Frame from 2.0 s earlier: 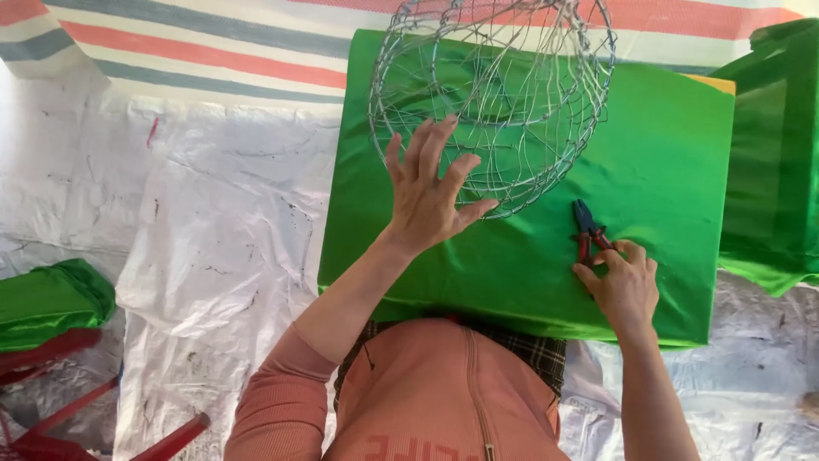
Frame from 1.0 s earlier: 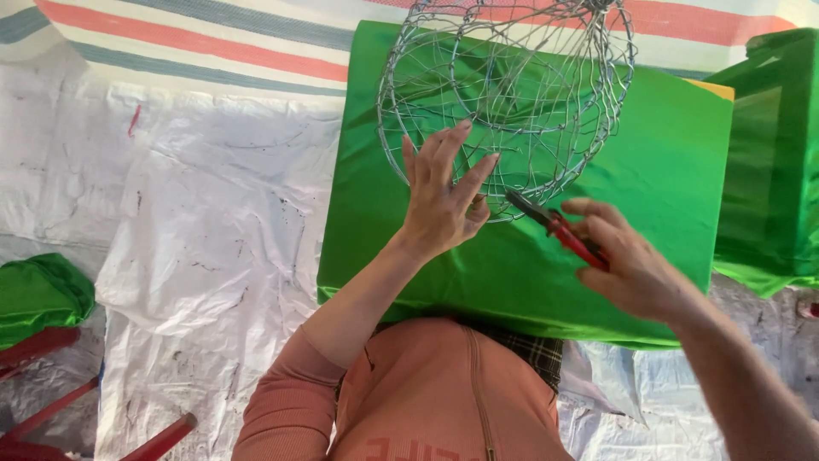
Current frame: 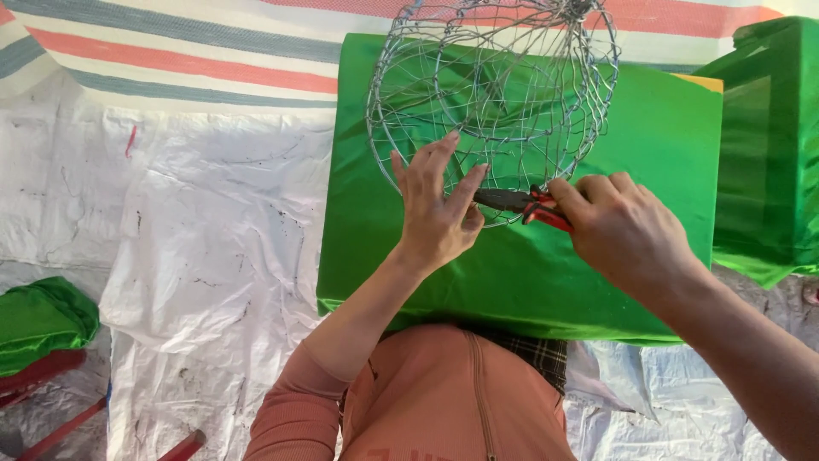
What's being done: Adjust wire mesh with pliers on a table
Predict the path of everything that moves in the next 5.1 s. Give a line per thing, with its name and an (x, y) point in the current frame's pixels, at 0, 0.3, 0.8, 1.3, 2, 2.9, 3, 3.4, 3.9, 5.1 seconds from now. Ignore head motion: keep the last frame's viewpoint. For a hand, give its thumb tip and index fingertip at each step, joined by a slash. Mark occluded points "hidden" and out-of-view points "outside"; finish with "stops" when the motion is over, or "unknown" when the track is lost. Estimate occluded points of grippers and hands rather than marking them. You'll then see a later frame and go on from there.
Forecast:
red and black pliers: (535, 206) (538, 204) (556, 215) (546, 219) (481, 256) (493, 243) (499, 241) (517, 254) (530, 229) (524, 197)
left hand: (468, 199)/(483, 165) (477, 191)/(484, 163) (490, 190)/(474, 161) (490, 183)/(477, 148) (482, 196)/(471, 147) (474, 184)/(479, 149) (466, 186)/(478, 151) (465, 192)/(475, 155) (470, 189)/(475, 152) (458, 192)/(480, 144)
right hand: (552, 216)/(556, 190) (554, 195)/(562, 177) (577, 237)/(567, 182) (563, 265)/(542, 201) (482, 302)/(445, 253) (509, 273)/(451, 241) (519, 276)/(455, 246) (503, 309)/(494, 249) (549, 275)/(526, 239) (572, 209)/(561, 211)

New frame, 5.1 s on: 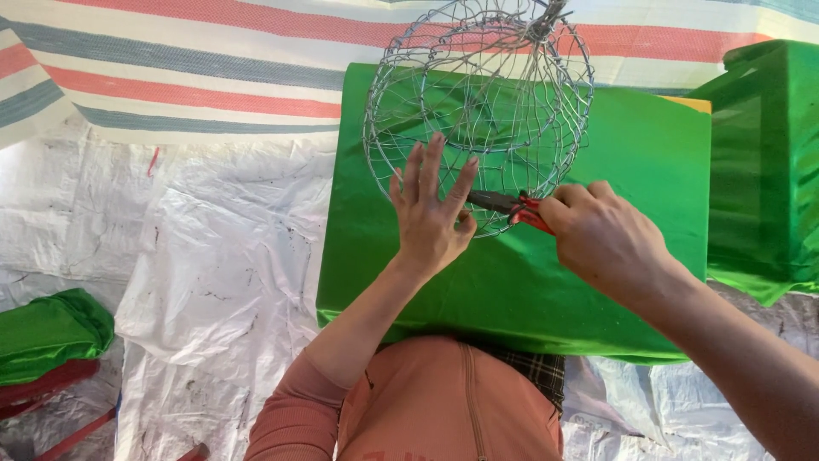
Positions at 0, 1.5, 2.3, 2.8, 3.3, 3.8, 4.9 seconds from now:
red and black pliers: (522, 209) (596, 260) (594, 267) stops
left hand: (461, 206)/(478, 159) (400, 185)/(367, 151) (437, 259)/(433, 233) (450, 252)/(446, 248) (455, 246)/(448, 247) (454, 236)/(454, 237) (427, 245)/(429, 229)
right hand: (571, 222)/(560, 224) (580, 282)/(609, 268) (471, 266)/(468, 261) (440, 253)/(454, 227) (486, 250)/(483, 244) (475, 232)/(461, 235) (455, 245)/(462, 233)

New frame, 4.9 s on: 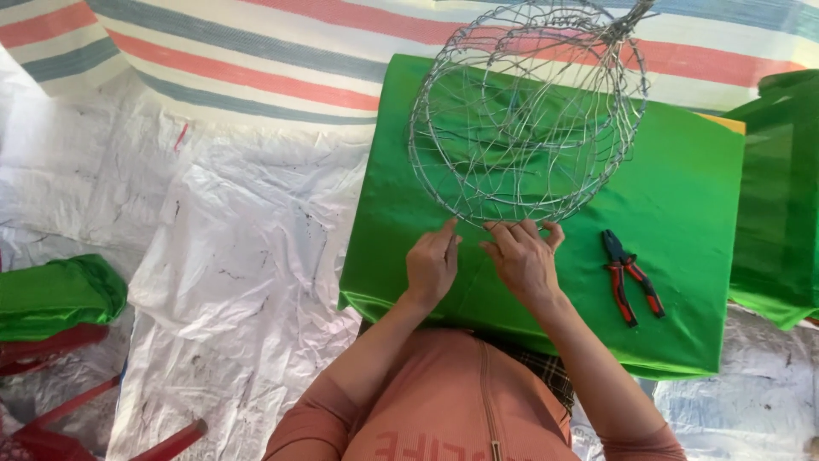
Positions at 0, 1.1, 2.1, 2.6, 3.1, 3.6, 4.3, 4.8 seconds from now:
left hand: (454, 240)/(458, 224) (466, 245)/(460, 218) (463, 240)/(471, 227) (440, 237)/(446, 224) (470, 203)/(480, 193) (489, 211)/(501, 202) (491, 211)/(499, 206) (495, 211)/(508, 205)
right hand: (484, 242)/(492, 230) (473, 228)/(481, 232) (480, 238)/(486, 224) (506, 240)/(514, 238) (534, 244)/(541, 231) (527, 243)/(538, 223) (516, 257)/(528, 222) (504, 256)/(525, 211)

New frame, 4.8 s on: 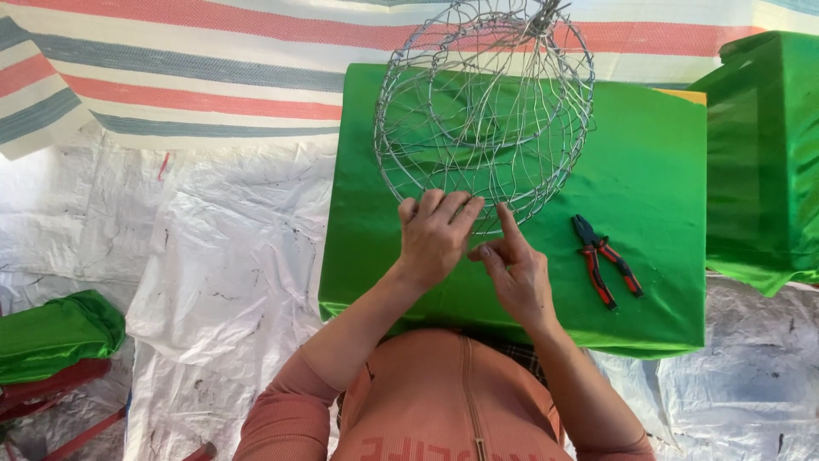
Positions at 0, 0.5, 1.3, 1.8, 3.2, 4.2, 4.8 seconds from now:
round wire mesh basket: (485, 115) (485, 113) (486, 110) (484, 109) (481, 107) (498, 74) (500, 67)
left hand: (468, 208)/(480, 200) (466, 206)/(479, 197) (475, 201)/(483, 191) (451, 202)/(452, 191) (486, 199)/(463, 195) (521, 67)/(498, 82) (540, 59)/(503, 75)
right hand: (484, 250)/(500, 204) (485, 253)/(499, 208) (495, 244)/(495, 214) (501, 201)/(504, 196) (524, 218)/(524, 203) (508, 194)/(532, 184) (503, 146)/(513, 129)

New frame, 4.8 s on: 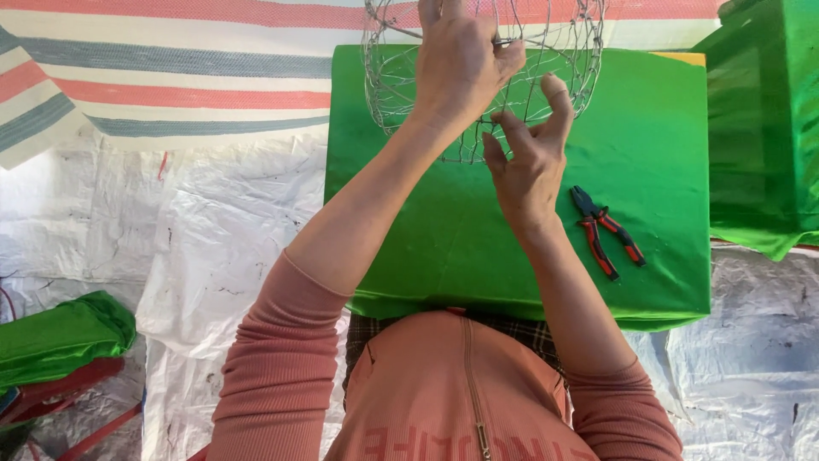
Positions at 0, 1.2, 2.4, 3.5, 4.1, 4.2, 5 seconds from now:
round wire mesh basket: (484, 51) (476, 55) (472, 69) (466, 69) stops
left hand: (524, 40)/(488, 59) (511, 76)/(476, 91) (490, 146)/(464, 150) (482, 138)/(459, 144) (483, 139)/(457, 145) (483, 140)/(457, 144) (490, 165)/(452, 166)
right hand: (492, 132)/(501, 114) (472, 156)/(485, 149) (459, 182)/(479, 160) (458, 198)/(481, 156) (525, 220)/(524, 209) (511, 222)/(512, 209) (549, 233)/(553, 219)

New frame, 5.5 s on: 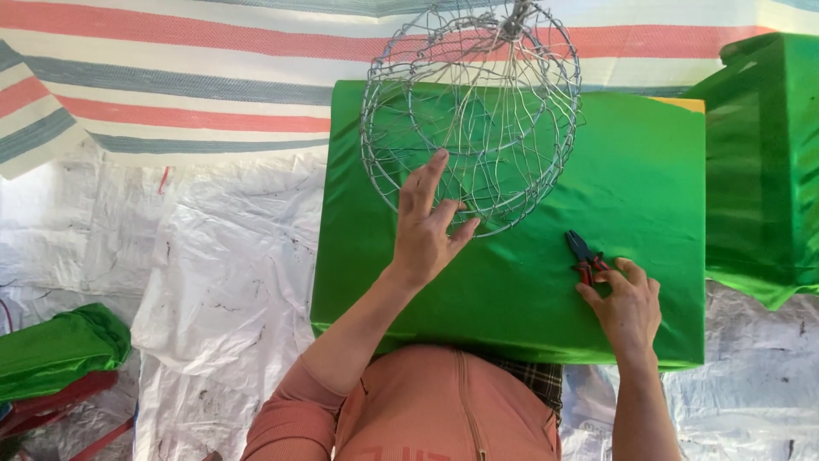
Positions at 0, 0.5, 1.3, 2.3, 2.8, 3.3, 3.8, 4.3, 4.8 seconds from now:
left hand: (478, 217)/(459, 209) (477, 217)/(460, 210) (456, 198)/(450, 184) (469, 194)/(480, 143) (472, 189)/(475, 149) (473, 189)/(478, 155) (477, 188)/(482, 154) (478, 185)/(483, 147) (475, 184)/(491, 145)
right hand: (581, 289)/(599, 278) (591, 289)/(604, 284) (590, 288)/(604, 283) (531, 275)/(542, 248) (468, 243)/(474, 203) (457, 243)/(477, 223) (465, 262)/(464, 241) (459, 225)/(448, 240) (462, 221)/(443, 232)

